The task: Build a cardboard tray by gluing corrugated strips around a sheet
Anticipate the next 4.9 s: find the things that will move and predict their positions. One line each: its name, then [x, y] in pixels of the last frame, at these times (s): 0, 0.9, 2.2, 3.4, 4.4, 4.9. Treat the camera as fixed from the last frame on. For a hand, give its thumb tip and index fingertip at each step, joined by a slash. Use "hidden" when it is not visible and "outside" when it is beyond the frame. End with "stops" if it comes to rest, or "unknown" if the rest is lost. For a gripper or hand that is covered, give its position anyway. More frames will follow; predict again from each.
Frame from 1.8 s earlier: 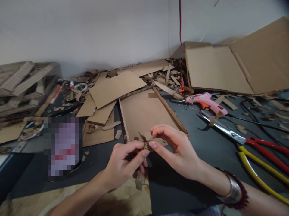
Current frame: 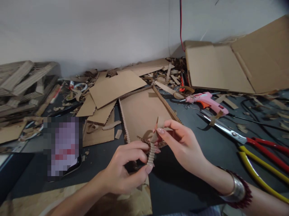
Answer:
corrugated cardboard strip: [150, 158] [146, 163] [148, 159] [147, 161] [144, 157] [156, 168]
curled brown paper liner: [158, 127] [153, 132] [155, 126] [153, 128] hidden hidden
left hand: [149, 164]/[149, 173] [149, 155]/[150, 163] [150, 168]/[145, 179] [153, 160]/[154, 169] [147, 157]/[149, 168] [154, 169]/[153, 174]
right hand: [157, 129]/[159, 134] [151, 145]/[145, 148] [155, 135]/[154, 137] [153, 144]/[151, 150] unknown

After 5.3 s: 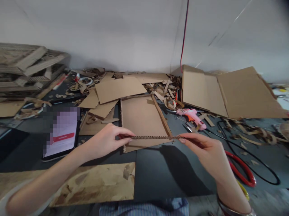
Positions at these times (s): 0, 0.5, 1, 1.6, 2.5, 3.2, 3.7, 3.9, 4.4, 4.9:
corrugated cardboard strip: [153, 138] [152, 145] [148, 147] [148, 145] [147, 144] [110, 126] [109, 132] [117, 129] [126, 132] [127, 133]
pink hot glue gun: [191, 116] [191, 116] [191, 116] [191, 116] [191, 116] [192, 115] [225, 115] [251, 116] [182, 157] [174, 158]
left hand: [132, 140]/[135, 138] [126, 152]/[129, 152] [124, 154]/[126, 153] [125, 150]/[126, 150] [126, 149]/[127, 150] [115, 153]/[115, 150] [118, 151]/[115, 149] [121, 154]/[119, 152] [124, 159]/[125, 156] [123, 159]/[127, 157]
right hand: [182, 140]/[179, 137] [179, 141]/[175, 140] [175, 142]/[172, 142] [175, 140]/[171, 140] [175, 140]/[169, 141] [196, 121]/[197, 122] unknown

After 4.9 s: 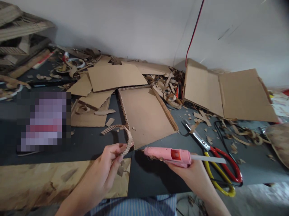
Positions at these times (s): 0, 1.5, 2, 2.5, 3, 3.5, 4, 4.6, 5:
pink hot glue gun: [172, 156] [172, 155] [175, 154] [179, 152] [184, 150] [187, 149] [187, 149] [187, 147] [190, 148]
left hand: [117, 156]/[122, 154] [121, 158]/[128, 157] [122, 158]/[128, 156] [122, 158]/[128, 156] [122, 158]/[128, 156] [124, 157]/[129, 155] [124, 158]/[129, 155] [123, 158]/[130, 152] [124, 157]/[128, 152]
right hand: [168, 161]/[167, 164] [174, 161]/[182, 168] [178, 161]/[186, 169] [180, 159]/[188, 167] [184, 159]/[193, 167] [184, 156]/[189, 164] [178, 153]/[178, 153] [184, 154]/[189, 162] [187, 155]/[187, 159]

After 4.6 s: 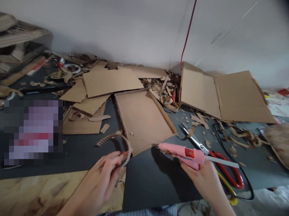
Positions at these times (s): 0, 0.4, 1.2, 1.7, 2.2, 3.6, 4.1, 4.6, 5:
pink hot glue gun: [185, 154] [188, 154] [195, 152] [198, 150] [202, 148] [208, 146] [211, 131] [214, 120] [215, 124]
right hand: [182, 161]/[188, 170] [186, 162]/[186, 166] [191, 159]/[197, 169] [194, 158]/[202, 169] [198, 158]/[207, 170] [203, 157]/[209, 169] unknown

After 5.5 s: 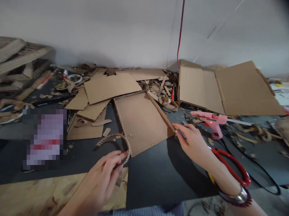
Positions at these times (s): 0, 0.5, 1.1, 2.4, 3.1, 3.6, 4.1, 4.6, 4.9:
corrugated cardboard strip: [122, 136] [144, 170] [144, 145] [145, 147] stops
left hand: [117, 166]/[123, 159] [129, 180]/[142, 180] [121, 150]/[122, 151] [121, 153]/[123, 155] [121, 153]/[123, 156] stops
right hand: [177, 131]/[171, 126] [170, 170]/[150, 168] [171, 136]/[165, 136] [170, 138]/[168, 140] stops

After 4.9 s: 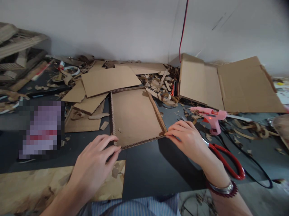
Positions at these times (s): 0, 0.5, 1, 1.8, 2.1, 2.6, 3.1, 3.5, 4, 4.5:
left hand: [117, 148]/[119, 151] [117, 149]/[120, 151] [119, 150]/[122, 145] [140, 145]/[141, 146] stops
right hand: [167, 134]/[166, 137] [167, 134]/[167, 138] [167, 135]/[165, 134] [150, 140]/[148, 141] [150, 140]/[149, 142] [148, 142]/[145, 140] [144, 142]/[143, 144] [155, 139]/[153, 135] [157, 138]/[156, 138] [168, 133]/[165, 133]

